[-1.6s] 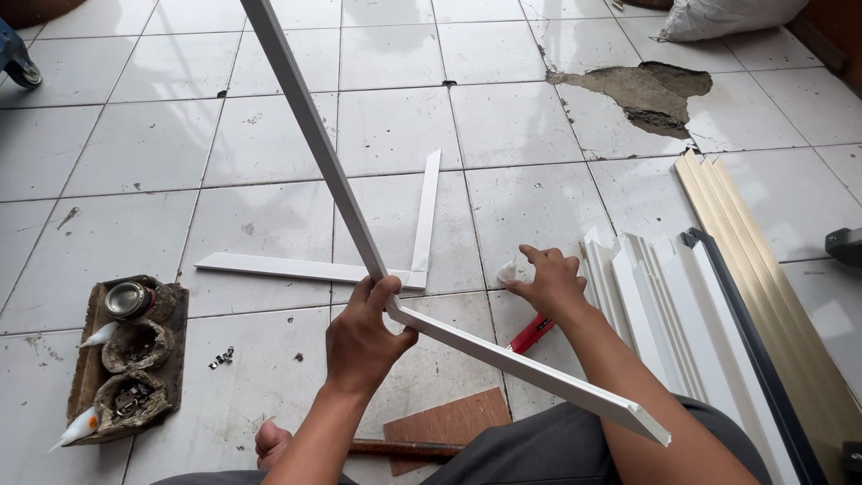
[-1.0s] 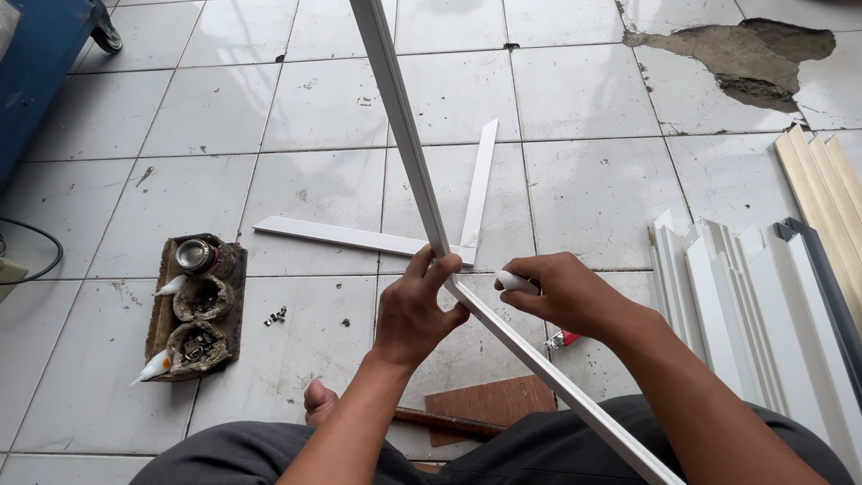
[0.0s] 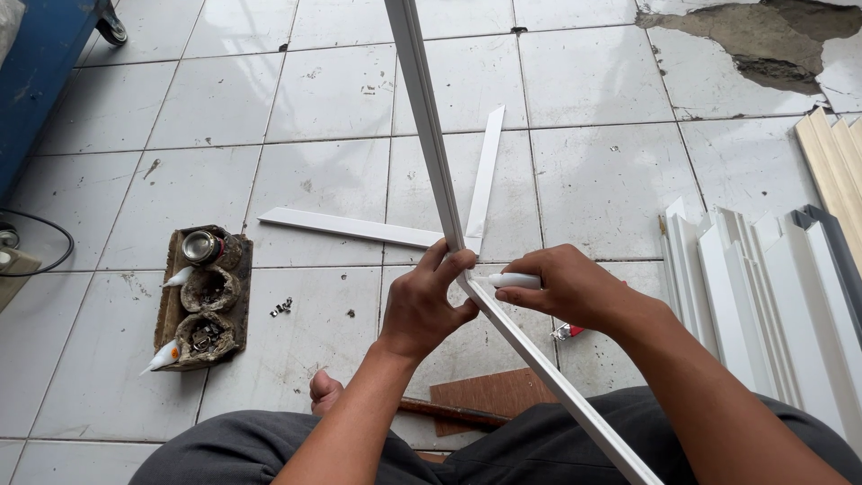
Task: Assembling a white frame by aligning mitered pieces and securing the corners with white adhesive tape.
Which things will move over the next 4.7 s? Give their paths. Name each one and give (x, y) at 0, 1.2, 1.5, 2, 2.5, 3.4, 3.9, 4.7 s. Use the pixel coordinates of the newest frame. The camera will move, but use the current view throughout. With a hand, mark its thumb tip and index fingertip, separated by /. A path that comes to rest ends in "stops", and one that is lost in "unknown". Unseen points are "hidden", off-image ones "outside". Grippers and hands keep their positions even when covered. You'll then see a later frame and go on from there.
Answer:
white L-shaped frame half: (431, 137) (427, 138) (431, 138) (432, 140) (436, 142) (427, 132) (396, 119) (376, 123)
small white glue bottle: (513, 280) (515, 276) (513, 279) (513, 279) (514, 279) (577, 233) (582, 247) hidden
left hand: (475, 295)/(473, 264) (474, 293)/(473, 264) (476, 295)/(475, 265) (475, 296)/(474, 265) (474, 296)/(475, 267) (472, 295)/(470, 262) (466, 296)/(458, 258) (488, 283)/(433, 223)
right hand: (501, 296)/(497, 286) (503, 291)/(500, 283) (500, 293)/(497, 287) (499, 292)/(496, 288) (499, 291)/(497, 287) (566, 238)/(575, 223) (581, 259)/(594, 226) (501, 270)/(488, 255)

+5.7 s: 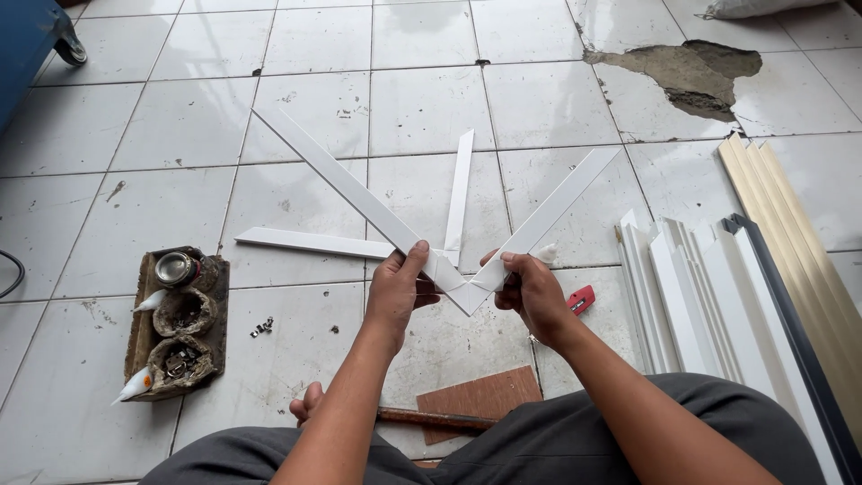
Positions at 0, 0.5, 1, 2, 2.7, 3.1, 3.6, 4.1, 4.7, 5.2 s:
white L-shaped frame half: (364, 202) (369, 196) (355, 195) (473, 200) (318, 281) (322, 261) stops
small white glue bottle: (545, 255) (545, 255) (545, 255) (545, 255) (547, 242) (463, 287) stops
left hand: (426, 244)/(432, 262) (440, 240)/(442, 251) (403, 269)/(365, 237) (467, 269)/(455, 249) (364, 282)/(355, 274) (369, 263)/(361, 258) stops
right hand: (506, 259)/(485, 261) (513, 254)/(486, 253) (476, 273)/(462, 271) (491, 299)/(485, 271) (537, 240)/(543, 239) (455, 303)/(455, 298) stops

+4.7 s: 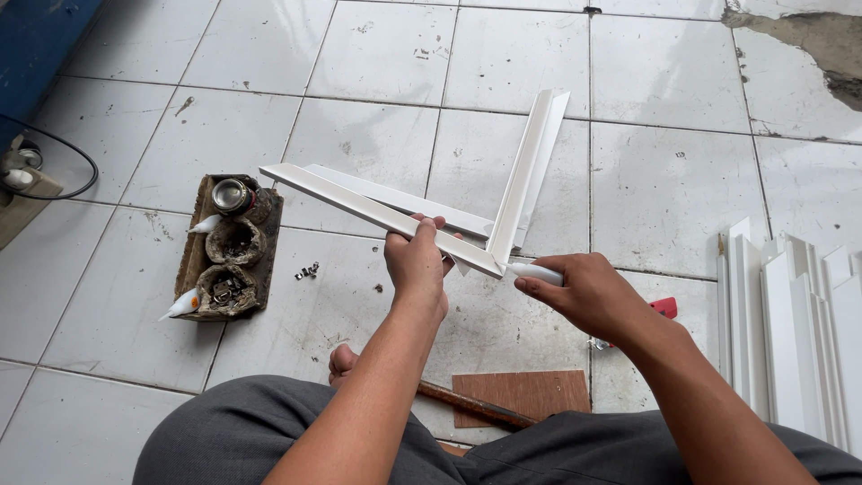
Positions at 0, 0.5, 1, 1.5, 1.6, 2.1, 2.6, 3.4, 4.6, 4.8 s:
white L-shaped frame half: (381, 217) (382, 219) (383, 218) (382, 218) (383, 218) (383, 219) (382, 219) (385, 222) (614, 201) (675, 204)
small white glue bottle: (537, 273) (538, 275) (540, 275) (540, 274) (540, 274) (541, 274) (645, 246) (626, 253) stops
left hand: (432, 225)/(421, 218) (431, 224)/(420, 219) (430, 222)/(419, 218) (431, 223)/(420, 219) (430, 224)/(421, 219) (431, 223)/(420, 219) (431, 227)/(418, 225) (434, 225)/(421, 223) (536, 219)/(527, 201) (469, 196)/(442, 202)
right hand: (519, 285)/(520, 278) (522, 287)/(523, 281) (523, 287)/(524, 283) (523, 287)/(524, 283) (523, 287)/(524, 283) (523, 287)/(525, 285) (632, 248)/(640, 237) (639, 257)/(671, 232) (541, 237)/(532, 256) (592, 231)/(555, 229)

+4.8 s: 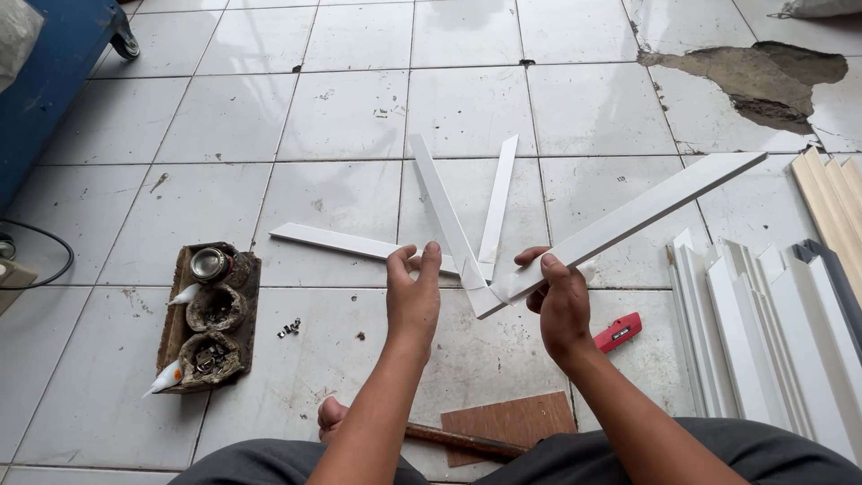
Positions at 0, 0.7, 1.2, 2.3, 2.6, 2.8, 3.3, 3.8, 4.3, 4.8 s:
white L-shaped frame half: (613, 229) (370, 242) (400, 247) (436, 287) (476, 306) (488, 278) (508, 216) (496, 210) stops
white L-shaped frame half: (376, 249) (376, 249) (399, 260) (345, 218) (339, 237) (339, 237) (334, 231) (338, 209) stops
left hand: (432, 242)/(411, 249) (426, 239)/(432, 249) (461, 269)/(475, 224) (458, 255)/(466, 275) (467, 322)/(473, 312) (481, 288)/(481, 282) (435, 328)/(453, 290) (418, 307)/(439, 291) (510, 323)/(496, 300) (498, 313)/(496, 306)
right hand: (548, 260)/(515, 262) (547, 251)/(515, 249) (535, 244)/(508, 238) (532, 253)/(511, 253) (533, 262)/(500, 277) (502, 319)/(471, 360) (531, 290)/(534, 290) (517, 285)/(505, 297) (502, 279)/(483, 297) (507, 276)/(487, 288)

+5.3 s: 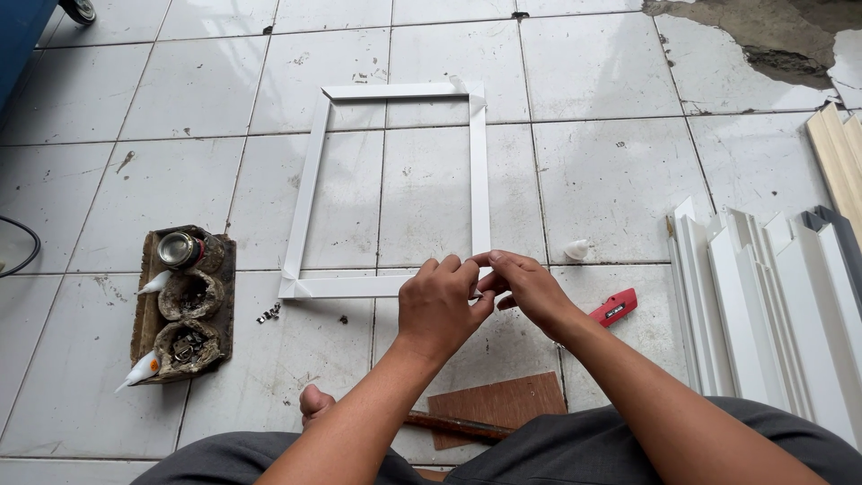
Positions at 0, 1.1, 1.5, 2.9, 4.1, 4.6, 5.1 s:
left hand: (489, 289)/(471, 292) (487, 285)/(475, 292) (486, 286)/(477, 289) (432, 280)/(442, 254) (443, 275)/(450, 246) (447, 277)/(454, 249) (450, 281)/(459, 254)
right hand: (492, 253)/(472, 262) (494, 251)/(470, 255) (496, 248)/(470, 255) (492, 275)/(493, 255) (495, 268)/(500, 262) (487, 273)/(491, 269) (480, 286)/(479, 280)

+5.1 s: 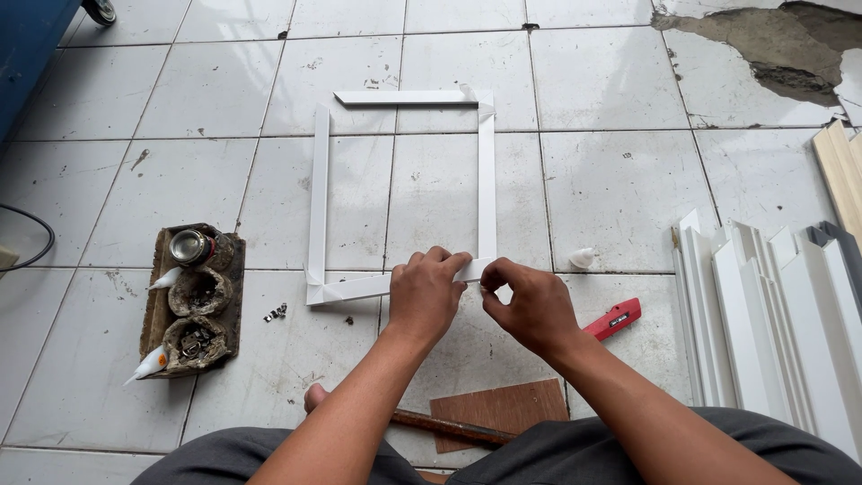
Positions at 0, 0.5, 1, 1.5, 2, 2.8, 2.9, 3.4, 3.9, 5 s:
left hand: (456, 284)/(465, 258) (458, 288)/(468, 263) (436, 297)/(451, 276) (454, 277)/(454, 262) (473, 271)/(463, 263) (466, 277)/(472, 265) (474, 281)/(473, 264) (491, 275)/(479, 280) (495, 281)/(482, 285) (475, 329)/(462, 300)
right hand: (486, 290)/(485, 283) (499, 250)/(498, 269) (508, 248)/(499, 280) (487, 287)/(500, 298) (482, 285)/(501, 274) (479, 274)/(479, 270) (481, 266)/(485, 265) (489, 252)/(492, 269) (505, 264)/(496, 278) (497, 276)/(500, 289)

